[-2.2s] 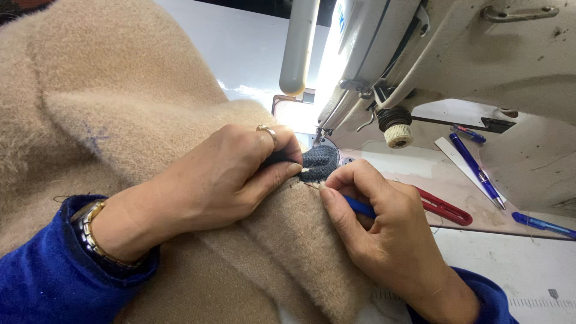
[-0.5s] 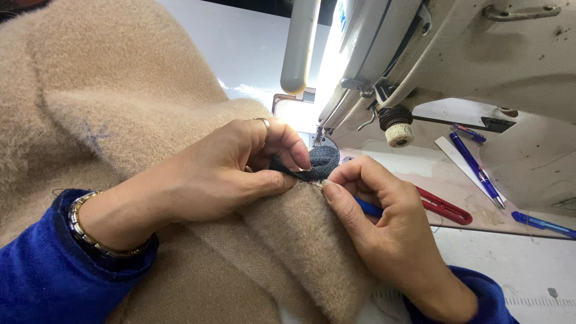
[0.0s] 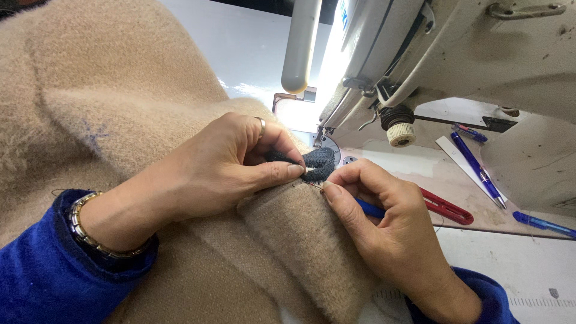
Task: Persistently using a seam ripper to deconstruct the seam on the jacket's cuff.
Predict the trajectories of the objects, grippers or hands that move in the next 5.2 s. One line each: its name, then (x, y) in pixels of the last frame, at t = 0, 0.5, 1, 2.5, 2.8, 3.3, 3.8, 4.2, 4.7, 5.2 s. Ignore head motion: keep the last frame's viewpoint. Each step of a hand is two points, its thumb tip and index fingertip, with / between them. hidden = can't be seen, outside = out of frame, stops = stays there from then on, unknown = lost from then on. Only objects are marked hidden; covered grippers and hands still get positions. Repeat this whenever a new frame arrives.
blue-handled seam ripper: (363, 206) (362, 209) (361, 215) (354, 209) (355, 209) (370, 213) (368, 209) (368, 209) (372, 214) (365, 219)
left hand: (304, 172)/(303, 181) (304, 179)/(313, 183) (310, 186)/(316, 186) (300, 175)/(286, 177) (299, 175)/(285, 175) (306, 177)/(297, 181) (302, 177)/(296, 178) (303, 177)/(298, 177) (304, 182)/(303, 181) (315, 195)/(310, 194)
right hand: (327, 191)/(328, 196) (324, 191)/(330, 198) (324, 189)/(331, 198) (322, 198)/(327, 202) (323, 197)/(328, 201) (333, 192)/(338, 203) (332, 197)/(340, 205) (331, 197)/(340, 203) (334, 197)/(343, 206) (332, 208)/(346, 211)

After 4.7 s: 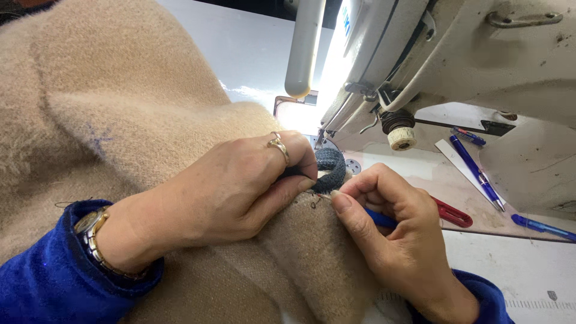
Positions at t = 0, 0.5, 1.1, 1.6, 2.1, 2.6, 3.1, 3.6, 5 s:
blue-handled seam ripper: (373, 216) (366, 221) (362, 220) (353, 262) (326, 252) (328, 250) (365, 211) (358, 211) (366, 208)
left hand: (306, 184)/(305, 183) (317, 197)/(312, 196) (313, 197)/(309, 195) (311, 194)/(295, 192) (304, 202)/(316, 188) (310, 175)/(291, 173) (305, 178)/(294, 177) stops
right hand: (335, 199)/(344, 208) (333, 210)/(347, 213) (331, 211)/(346, 213) (320, 264)/(330, 256) (292, 255)/(294, 245) (299, 257)/(299, 242) (334, 201)/(342, 201) (326, 200)/(337, 204) (331, 203)/(342, 202)

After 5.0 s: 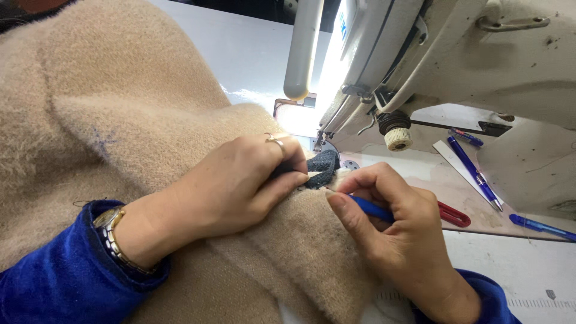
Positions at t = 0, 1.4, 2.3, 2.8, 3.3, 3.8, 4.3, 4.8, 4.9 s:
blue-handled seam ripper: (365, 206) (380, 205) (366, 200) (368, 195) (370, 193) (367, 197) (383, 204) (378, 217) (373, 215)
left hand: (305, 179)/(296, 180) (300, 194)/(311, 202) (316, 197)/(320, 192) (319, 200)/(285, 198) (310, 175)/(301, 189) (307, 185)/(321, 178) (311, 184)/(321, 191) (312, 174)/(311, 193) (312, 173)/(315, 190)
right hand: (331, 201)/(342, 200) (346, 186)/(341, 188) (332, 197)/(320, 176) (337, 190)/(331, 178) (337, 186)/(332, 171) (334, 192)/(334, 184) (349, 181)/(333, 173) (339, 194)/(330, 181) (337, 195)/(325, 175)

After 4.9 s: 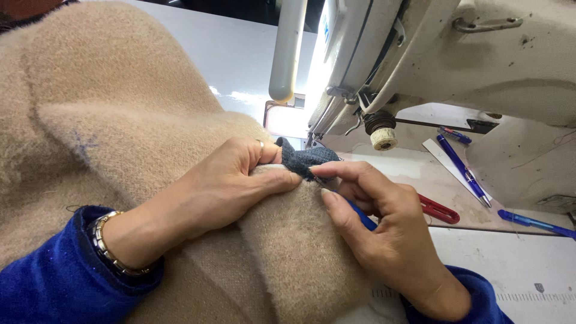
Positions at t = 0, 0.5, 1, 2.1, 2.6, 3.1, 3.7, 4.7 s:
blue-handled seam ripper: (361, 215) (357, 222) (358, 219) (357, 227) stops
left hand: (301, 175)/(304, 192) (296, 173)/(281, 187) (298, 172)/(276, 187) (298, 158)/(263, 186) (300, 160)/(265, 187) (300, 160)/(263, 186) (301, 163)/(263, 187) (290, 179)/(273, 187)
right hand: (325, 196)/(313, 176) (318, 198)/(302, 168) (322, 191)/(303, 170) (317, 200)/(303, 175) stops

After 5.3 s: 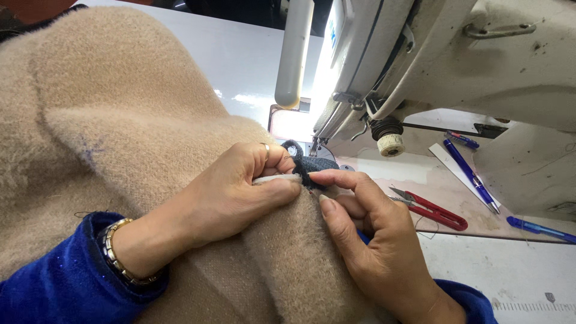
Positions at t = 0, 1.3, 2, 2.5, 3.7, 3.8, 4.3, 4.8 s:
blue-handled seam ripper: (362, 236) (360, 236) (359, 236) (359, 235) hidden hidden hidden (359, 224)
left hand: (299, 185)/(282, 193) (296, 191)/(283, 192) (293, 191)/(277, 189) (296, 188)/(278, 192) (302, 182)/(280, 190) (301, 181)/(281, 191) (303, 187)/(281, 197) (306, 185)/(310, 198)

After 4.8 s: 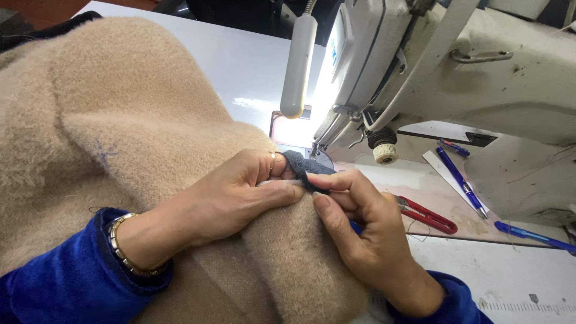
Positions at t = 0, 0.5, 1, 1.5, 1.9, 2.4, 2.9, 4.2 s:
blue-handled seam ripper: (355, 226) (350, 215) (346, 205) (353, 199) (367, 215) (357, 229) hidden (354, 237)
left hand: (306, 189)/(310, 201) (304, 185)/(276, 198) (297, 204)/(274, 208) (304, 198)/(292, 205) (302, 184)/(285, 197) (300, 173)/(270, 188) (298, 175)/(269, 191) (299, 180)/(269, 199)
right hand: (318, 201)/(310, 186) (320, 190)/(307, 179) (315, 201)/(317, 199) (326, 196)/(330, 197) (330, 186)/(325, 177) (322, 201)/(301, 176) (323, 197)/(305, 166) (321, 203)/(308, 172)

